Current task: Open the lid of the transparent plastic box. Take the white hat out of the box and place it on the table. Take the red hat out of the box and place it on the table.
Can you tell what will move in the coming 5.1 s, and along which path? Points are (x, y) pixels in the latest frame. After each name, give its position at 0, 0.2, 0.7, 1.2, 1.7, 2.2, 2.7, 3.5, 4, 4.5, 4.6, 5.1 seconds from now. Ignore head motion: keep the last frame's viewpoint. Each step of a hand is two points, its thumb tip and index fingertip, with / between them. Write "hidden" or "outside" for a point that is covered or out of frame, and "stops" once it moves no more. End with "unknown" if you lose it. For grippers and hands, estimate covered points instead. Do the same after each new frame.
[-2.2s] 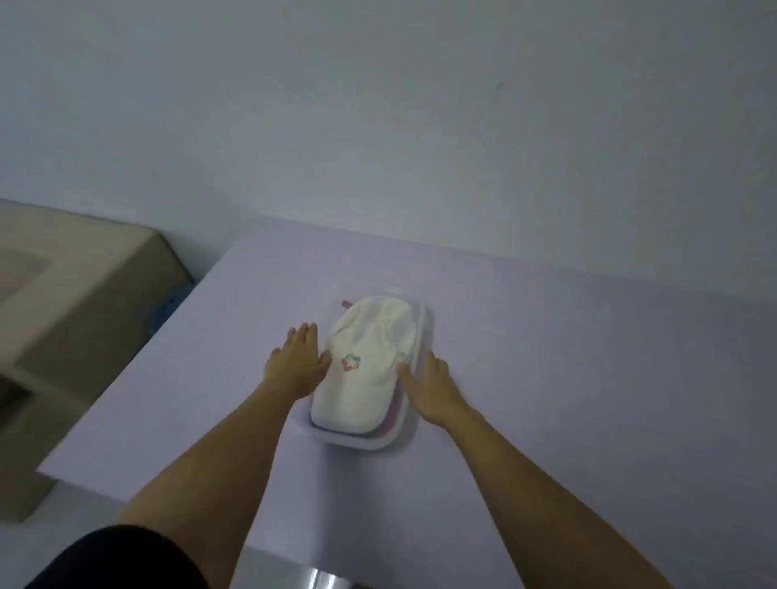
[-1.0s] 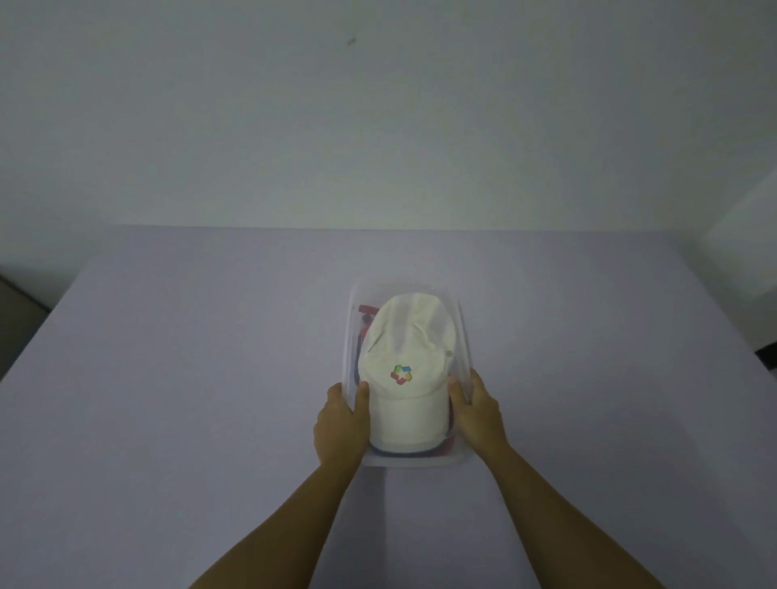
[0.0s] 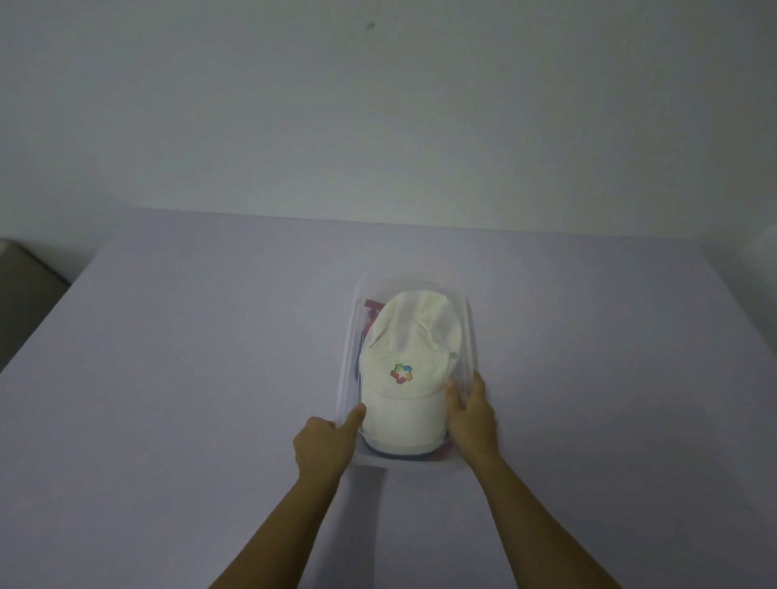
transparent plastic box: (407, 374) (410, 375) (413, 378) (407, 374) (405, 368) (405, 368) (408, 370) (413, 371) (414, 370) (410, 368) (409, 368) (426, 380)
transparent plastic lid: (407, 369) (410, 369) (417, 365) (279, 320) (293, 366) (288, 372) stops
white cap with colorful logo: (408, 370) (408, 370) (408, 370) (408, 370) (408, 370) (408, 370) (406, 357) (517, 285) (515, 297) stops
red cap with black patch: hidden hidden hidden (369, 316) (369, 316) (369, 316) (369, 316) (369, 316) (369, 316) (406, 369) (406, 365) (411, 322)
left hand: (359, 403)/(337, 441) (360, 395)/(338, 425) (368, 386)/(344, 382) (212, 361)/(197, 339) (232, 400)/(226, 386) (277, 378)/(257, 359) (347, 362)/(335, 349) (346, 362)/(336, 352) (346, 362)/(337, 351) (347, 364)/(338, 353) (347, 365)/(338, 352) (353, 314)/(369, 332)
right hand: (451, 380)/(474, 369) (454, 377)/(474, 367) (501, 381)/(481, 376) (465, 396)/(475, 372) (461, 395)/(474, 370) (417, 439)/(395, 374) (420, 438)/(393, 362) (555, 355)/(515, 306) (510, 356)/(496, 311) (424, 446)/(407, 362) (425, 444)/(407, 363) (468, 365)/(436, 321)

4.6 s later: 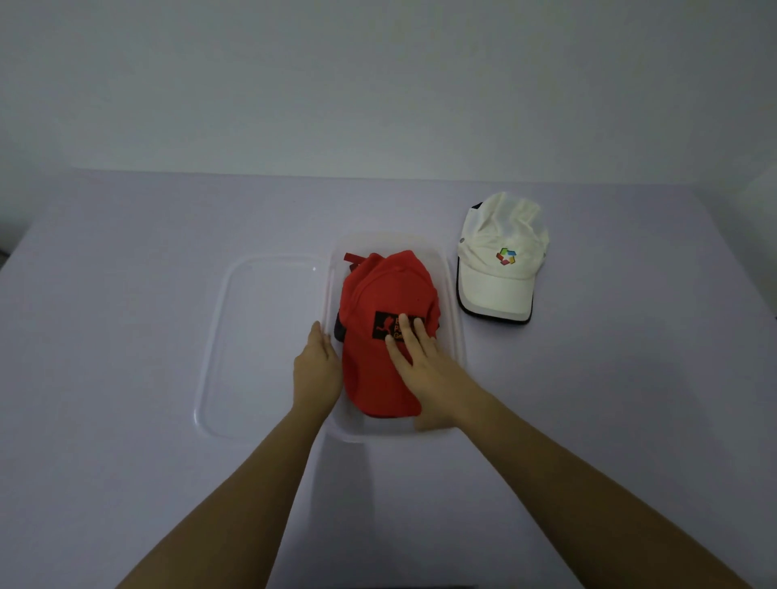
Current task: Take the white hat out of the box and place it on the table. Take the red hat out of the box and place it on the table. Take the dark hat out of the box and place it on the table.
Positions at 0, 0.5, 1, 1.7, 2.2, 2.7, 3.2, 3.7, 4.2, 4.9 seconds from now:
red cap with black patch: (388, 333) (391, 287) (609, 227) (623, 354) (628, 349) stops
dark cap with maroon brim: hidden (386, 353) (386, 353) (386, 353) (386, 353) (394, 353) (429, 301) (564, 387) (574, 394) (566, 374)
left hand: (324, 337)/(313, 323) (323, 283)/(344, 302) (540, 224)/(568, 228) (599, 371)/(615, 371) (484, 264)/(474, 251) (369, 315)/(354, 306) (387, 233)/(385, 235) (526, 314)/(512, 321) (510, 331)/(484, 345) (476, 310)/(478, 310)
right hand: (412, 415)/(389, 332) (454, 334)/(419, 286) (674, 320)/(703, 269) (675, 441)/(684, 375) (535, 352)/(530, 315) (414, 333)/(423, 302) (442, 268)/(477, 230) (604, 345)/(575, 359) (611, 352)/(574, 357) (643, 330)/(602, 321)

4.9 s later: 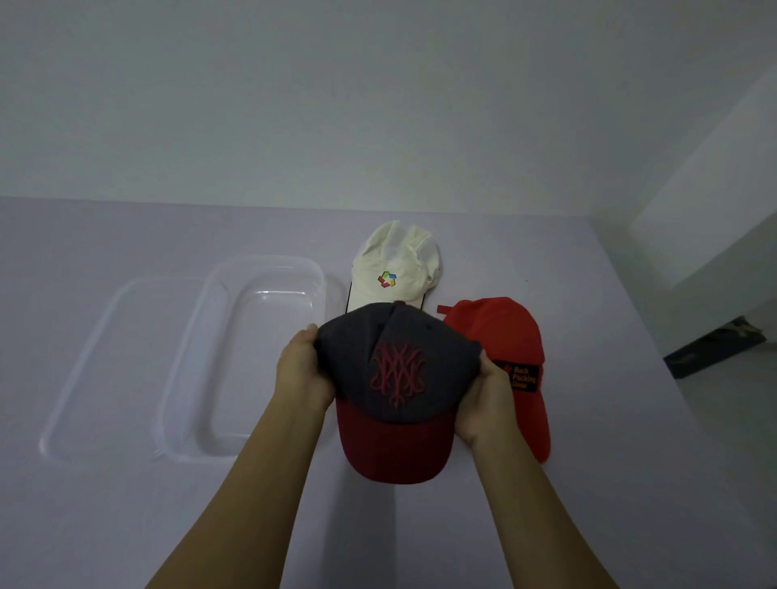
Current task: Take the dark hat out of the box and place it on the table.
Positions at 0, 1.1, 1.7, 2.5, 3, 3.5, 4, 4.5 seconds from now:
dark cap with maroon brim: (397, 389) (402, 321) (397, 321) (376, 355) (383, 423) (390, 422) (390, 424) (395, 420)
left hand: (320, 327)/(333, 328) (353, 307)/(375, 304) (368, 328)/(397, 330) (357, 247)/(368, 283) (379, 341)/(370, 365) (358, 350)/(367, 361) (362, 345)/(365, 366) (371, 342)/(374, 358)
right hand: (474, 345)/(443, 338) (459, 296)/(432, 308) (425, 310)/(401, 322) (428, 305)/(442, 283) (414, 369)/(411, 367) (414, 361)/(409, 368) (411, 366)/(404, 363) (416, 349)/(406, 356)

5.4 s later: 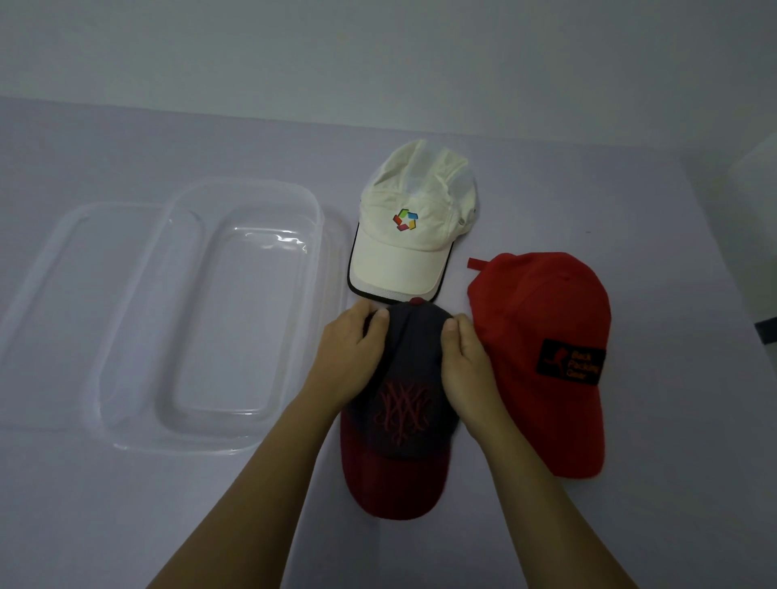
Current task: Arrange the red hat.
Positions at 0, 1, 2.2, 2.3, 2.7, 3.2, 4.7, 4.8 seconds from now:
red cap with black patch: (548, 355) (548, 355) (540, 357) (536, 355) (576, 363) (586, 357) (556, 437) (549, 435)
left hand: (382, 303)/(388, 327) (368, 307)/(364, 340) (515, 468)/(508, 384) (521, 484)/(500, 399) (560, 437)/(553, 367) (589, 456)/(562, 373) (576, 321)/(570, 350) (556, 328)/(543, 353)
right hand: (447, 317)/(439, 345) (438, 329)/(434, 350) (574, 464)/(601, 406) (584, 459)/(600, 409) (605, 443)/(635, 390) (601, 441)/(643, 387) (644, 369)/(613, 366) (624, 365)/(605, 367)

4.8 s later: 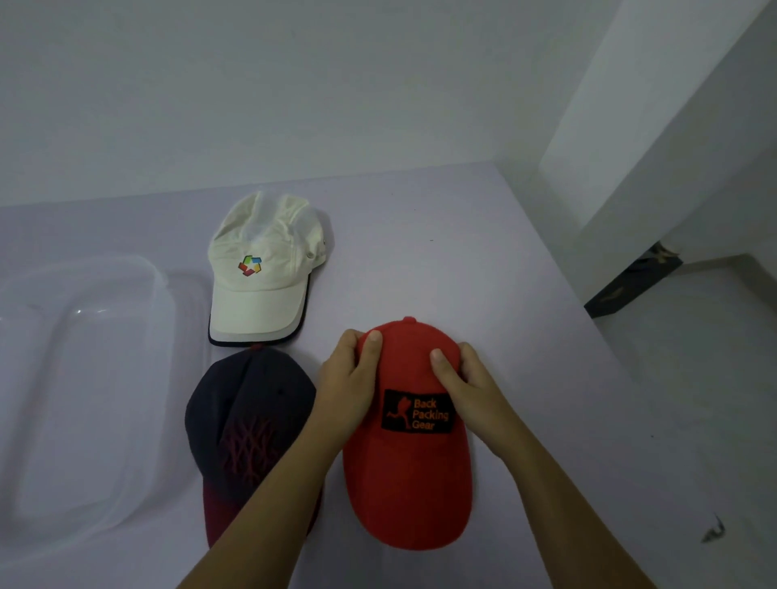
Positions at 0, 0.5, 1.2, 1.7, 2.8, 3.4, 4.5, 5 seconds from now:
red cap with black patch: (409, 427) (414, 422) (411, 415) (409, 422) (402, 415) (395, 410) (407, 414) (407, 425)
left hand: (376, 330)/(377, 355) (369, 333)/(369, 351) (364, 329)/(370, 348) (358, 327)/(361, 343) (400, 503)/(382, 429) (423, 491)/(378, 429) (412, 300)/(400, 319) (409, 302)/(392, 334)
right hand: (431, 347)/(427, 353) (432, 334)/(435, 353) (435, 320)/(435, 336) (421, 323)/(413, 354) (431, 496)/(451, 433) (426, 477)/(438, 413) (423, 413)/(431, 359) (421, 418)/(425, 367)

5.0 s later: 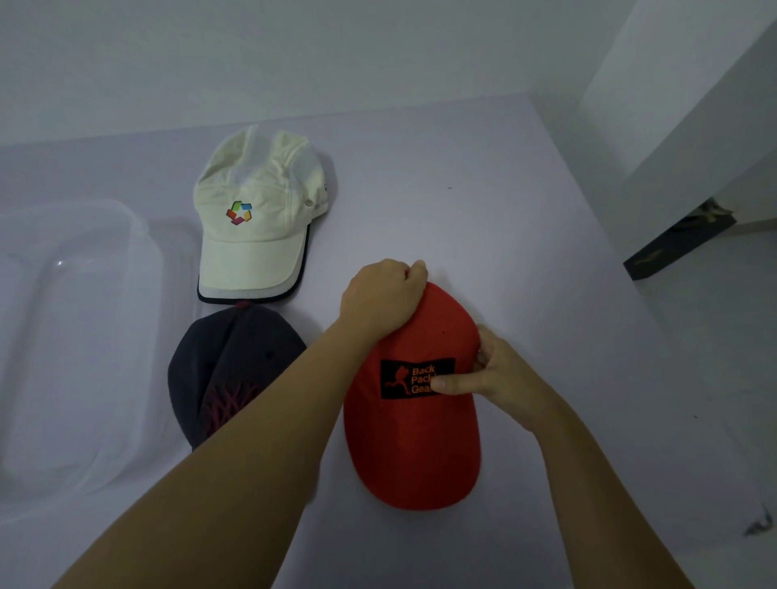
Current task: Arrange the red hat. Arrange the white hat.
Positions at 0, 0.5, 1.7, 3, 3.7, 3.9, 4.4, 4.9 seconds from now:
white cap with colorful logo: (256, 214) (256, 214) (256, 214) (240, 199) (191, 138) (183, 124) (184, 142) (118, 147)
red cap with black patch: (414, 393) (413, 391) (415, 388) (405, 355) stops
left hand: (419, 256)/(398, 293) (421, 244)/(411, 285) (371, 291)/(375, 296) (230, 276)/(222, 202) (179, 183)/(159, 119) (181, 172)/(167, 115) (111, 150)/(55, 61) outside/(63, 39)
right hand: (429, 389)/(436, 331) (440, 313)/(429, 312) (439, 306)/(439, 301) (246, 273)/(274, 201) (208, 203)/(236, 141) (200, 196)/(217, 128) (242, 231)/(170, 126) (212, 267)/(122, 125)

